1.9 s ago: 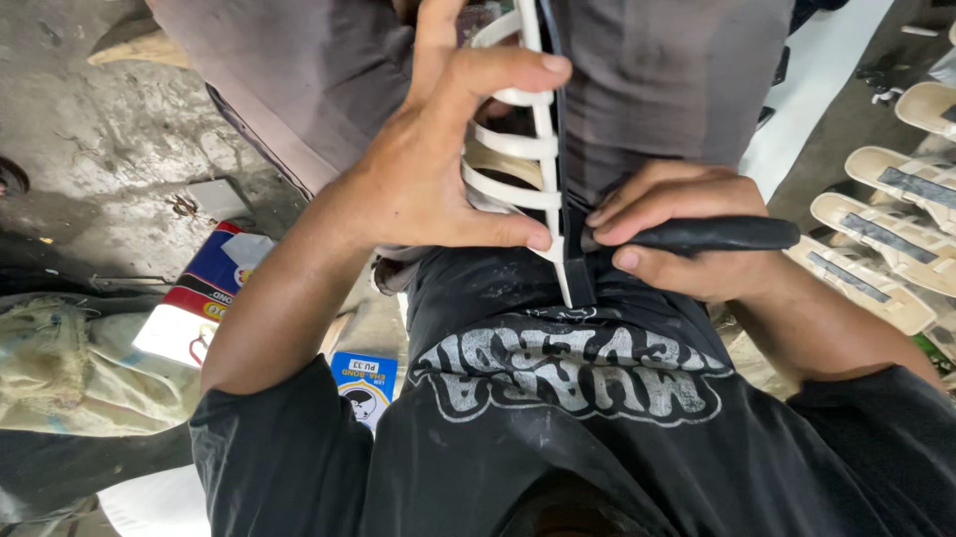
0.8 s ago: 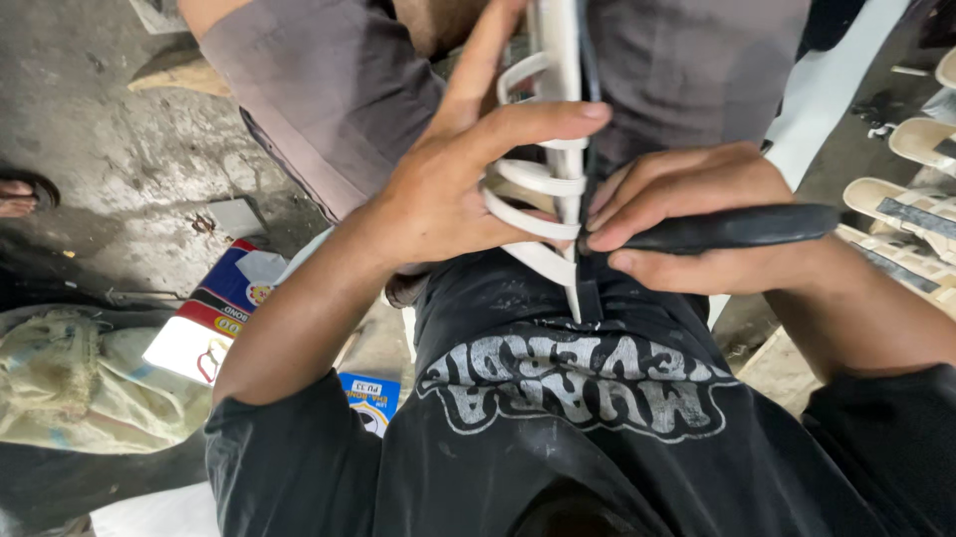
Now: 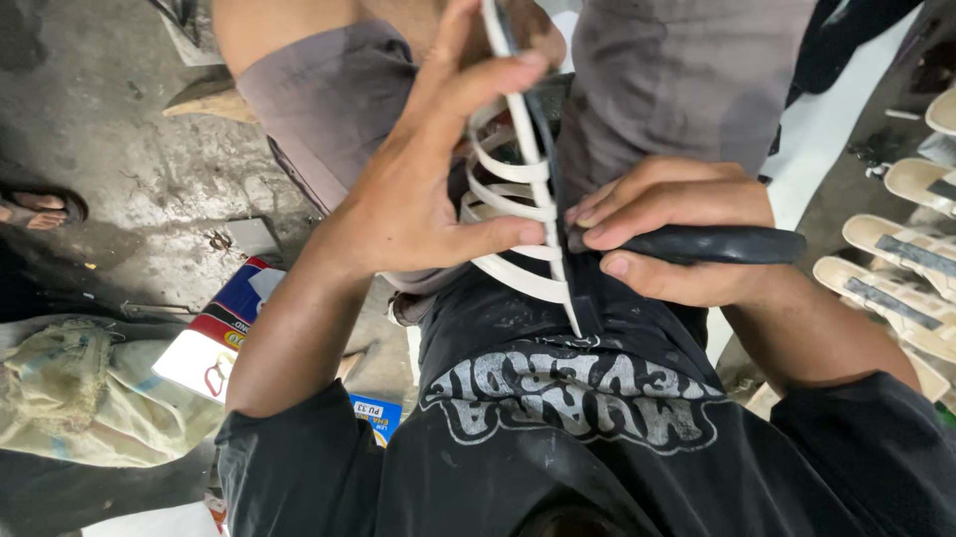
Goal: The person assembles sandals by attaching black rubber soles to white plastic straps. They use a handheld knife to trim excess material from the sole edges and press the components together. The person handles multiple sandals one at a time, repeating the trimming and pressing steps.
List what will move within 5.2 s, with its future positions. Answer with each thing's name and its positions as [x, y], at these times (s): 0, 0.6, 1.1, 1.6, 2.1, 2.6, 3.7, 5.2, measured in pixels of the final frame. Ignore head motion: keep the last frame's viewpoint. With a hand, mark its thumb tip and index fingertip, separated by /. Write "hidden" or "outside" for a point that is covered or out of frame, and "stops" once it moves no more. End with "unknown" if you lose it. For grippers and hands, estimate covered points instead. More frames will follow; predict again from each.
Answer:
white strappy sandal with black sole: [538, 176] [539, 182] [555, 185] [563, 196] [553, 184] [559, 172] [550, 187] [494, 197]
black-handled hand tool: [695, 245] [703, 222] [719, 232] [741, 240] [755, 230] [759, 210] [771, 207] [661, 261]
left hand: [529, 243]/[518, 74] [540, 255]/[525, 51] [568, 251]/[525, 65] [574, 242]/[545, 91] [561, 241]/[541, 63] [581, 194]/[574, 23] [577, 179]/[592, 94] [537, 277]/[562, 217]
right hand: [608, 260]/[601, 233] [612, 254]/[604, 233] [615, 269]/[609, 247] [632, 271]/[623, 244] [639, 245]/[636, 215] [627, 208]/[629, 171] [645, 201]/[647, 175] [590, 274]/[583, 258]

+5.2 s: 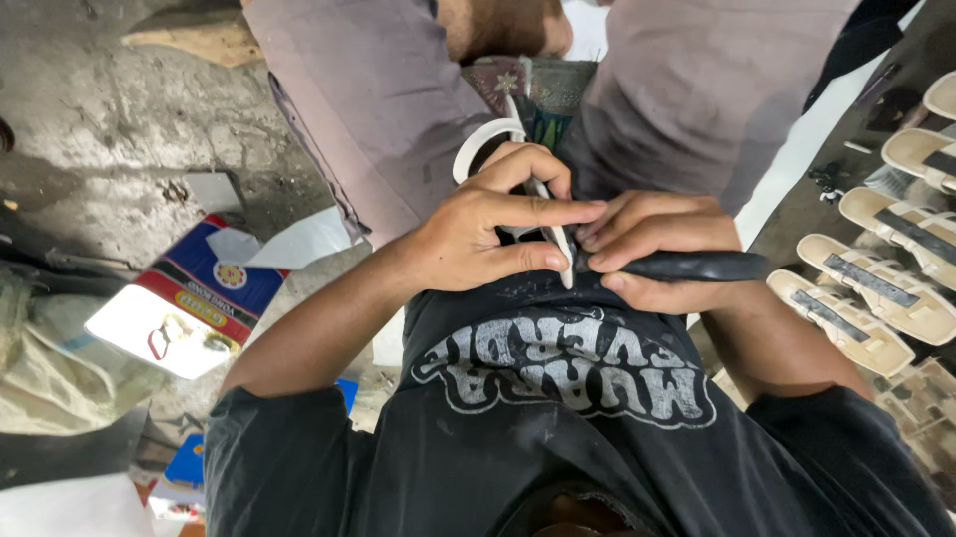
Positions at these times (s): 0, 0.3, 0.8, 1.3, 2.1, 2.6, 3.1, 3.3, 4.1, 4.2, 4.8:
white strappy sandal with black sole: [526, 186] [531, 182] [537, 181] [516, 164] [561, 119] [565, 141] [576, 149] [582, 160] [568, 170] [568, 169] [553, 184]
black-handled hand tool: [680, 267] [686, 268] [693, 254] [691, 235] [689, 278] [697, 239] [713, 257] [705, 264] [697, 240] [684, 245] [671, 232]
left hand: [558, 271]/[592, 214] [560, 274]/[595, 225] [572, 287]/[608, 238] [601, 242]/[604, 170] [566, 222]/[553, 72] [575, 230]/[562, 113] [581, 242]/[576, 164] [590, 262]/[590, 183] [539, 220]/[586, 50] [558, 224]/[591, 61] [562, 233]/[549, 96]
right hand: [608, 273]/[604, 257] [615, 280]/[611, 263] [624, 286]/[614, 269] [622, 282]/[624, 213] [617, 283]/[623, 258] [627, 246]/[625, 225] [637, 278]/[637, 256] [625, 290]/[621, 270] [619, 265]/[610, 245] [604, 274]/[597, 257] [596, 258]/[585, 245]

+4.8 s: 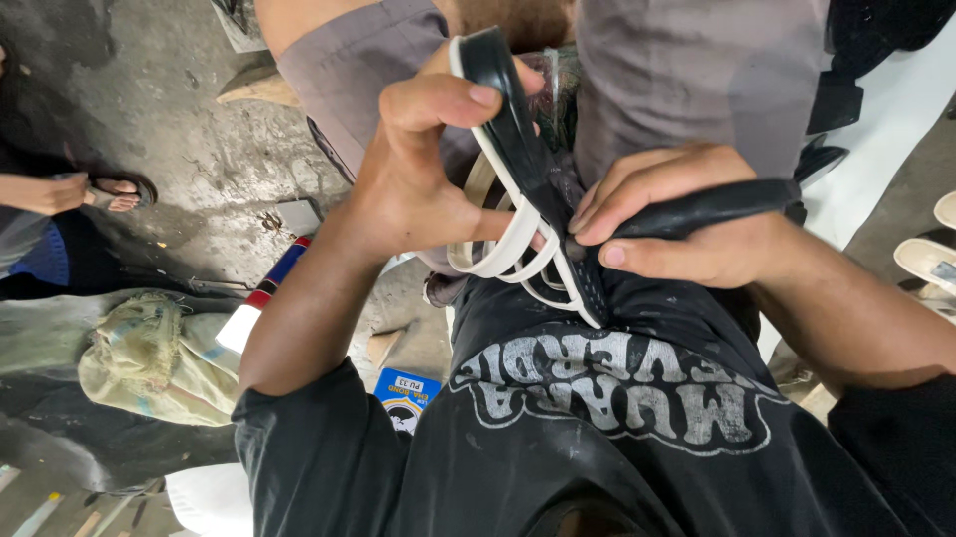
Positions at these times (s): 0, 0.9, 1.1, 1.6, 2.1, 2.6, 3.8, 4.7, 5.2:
white strappy sandal with black sole: [523, 186] [536, 192] [535, 191] [531, 205] [534, 191] [621, 43] [575, 112] outside outside
black-handled hand tool: [687, 212] [715, 191] [713, 182] [711, 186] [722, 217] hidden hidden [697, 210] [697, 210]
left hand: [557, 231]/[480, 101] [527, 208]/[494, 96] [529, 206]/[496, 94] [517, 209]/[483, 122] [524, 215]/[491, 100] [695, 154]/[935, 113] [503, 112]/outside outside outside
right hand: [602, 252]/[587, 240] [604, 229]/[592, 205] [593, 231]/[582, 212] [590, 223]/[582, 200] [627, 234]/[604, 197] [802, 127]/[818, 54] [635, 209]/[618, 181] [616, 153]/[613, 72] outside

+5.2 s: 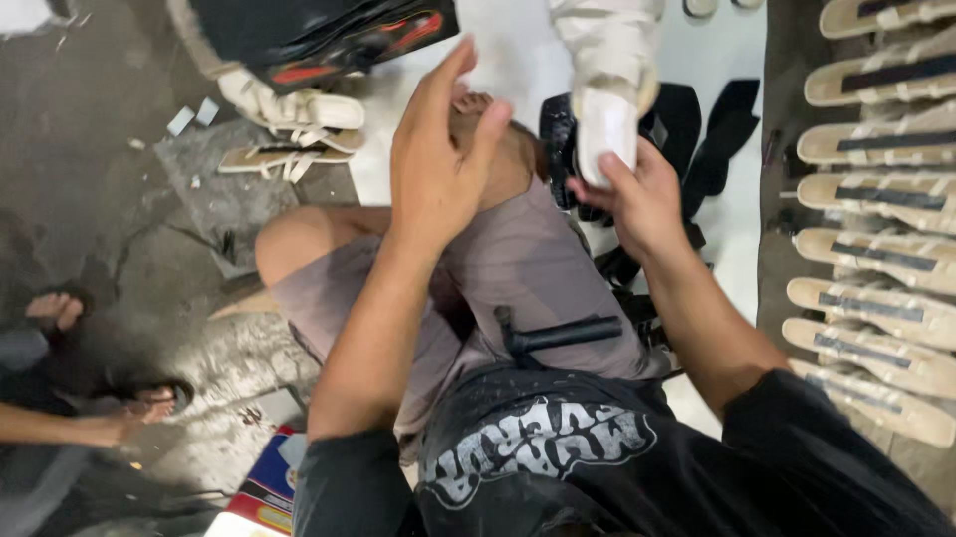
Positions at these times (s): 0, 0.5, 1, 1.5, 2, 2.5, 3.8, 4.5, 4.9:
white strappy sandal with black sole: [609, 67] [543, 6] outside outside outside outside [576, 59] outside outside
black-handled hand tool: [560, 334] [560, 334] [560, 334] [560, 334] [596, 315] hidden [592, 327] stops
left hand: [513, 112]/[467, 46] [532, 101]/[517, 73] [533, 62]/[521, 45] [525, 79]/[517, 74] [515, 140]/[509, 120] [512, 97]/[515, 92] [538, 22]/outside [599, 37]/[584, 22] [607, 33]/[592, 27]
right hand: [604, 152]/[598, 136] [534, 52]/[559, 54] [526, 27]/outside [537, 67]/[539, 62] [603, 309]/[605, 302] outside [606, 168]/[565, 173] [543, 54]/[567, 44] [525, 29]/[563, 1]

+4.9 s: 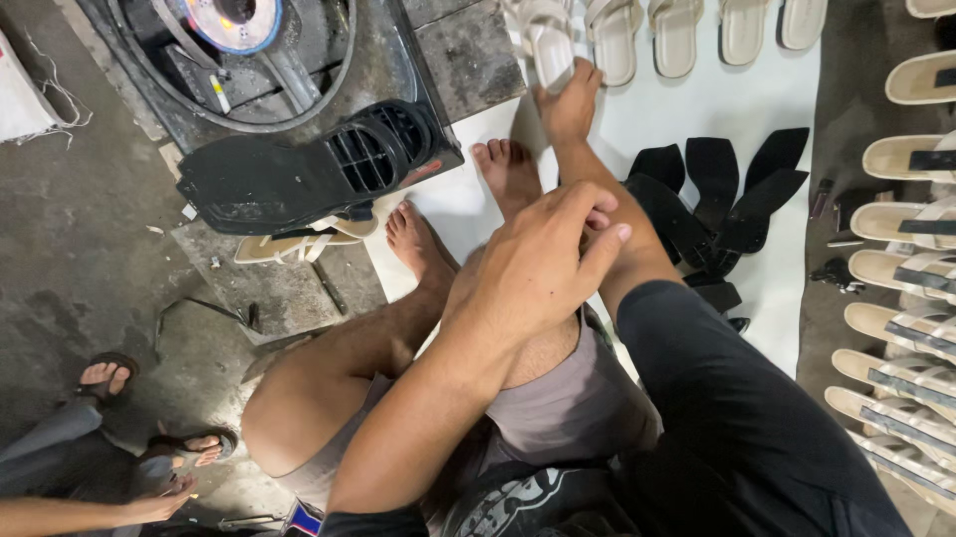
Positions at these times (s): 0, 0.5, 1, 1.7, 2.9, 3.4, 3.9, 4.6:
white strappy sandal with black sole: [547, 33] [527, 71] stops
black rubber sole: [306, 169] [306, 169] [306, 169] [267, 211] [209, 83] [180, 80] [278, 312] [617, 352]
white sandal upper with tan underside and black strip: [291, 248] [291, 248] [291, 248] [291, 248] [291, 248] [291, 248] [291, 248] [252, 239]
left hand: [625, 229]/[607, 206] [626, 244]/[612, 214] [504, 454]/[489, 401] [258, 237]/[223, 180] [260, 196]/[157, 162] [203, 169]/[157, 170] [269, 396]/[234, 313] [303, 229]/[295, 226]
right hand: [532, 81]/[578, 49] [549, 145]/[577, 115] [705, 327]/[709, 321] [318, 223]/[304, 187] [308, 94]/[282, 46] [295, 124]/[198, 12] [417, 324]/[387, 307] [661, 387]/[680, 368]

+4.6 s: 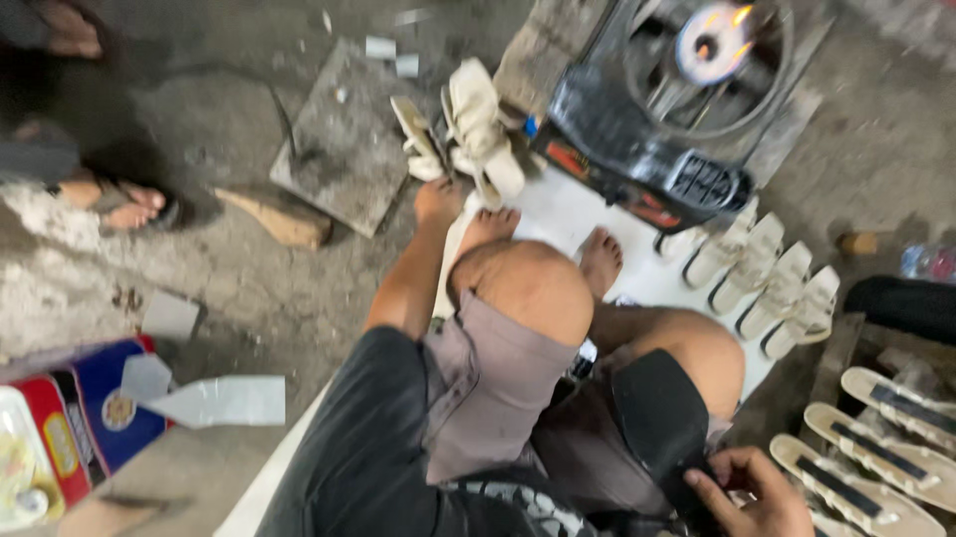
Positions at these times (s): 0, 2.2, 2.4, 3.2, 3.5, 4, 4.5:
black rubber sole: [669, 433] [688, 445] [688, 445] [688, 445] [688, 445] [663, 444] outside
white sandal upper with tan underside and black strip: [421, 142] hidden hidden [625, 398] [624, 399] [570, 448] [585, 489]
left hand: [460, 177]/[447, 168] [685, 289]/[706, 224] [708, 215]/[671, 103] [647, 394]/[623, 312] [607, 385]/[611, 337] [576, 377]/[594, 323] [583, 430]/[597, 391]

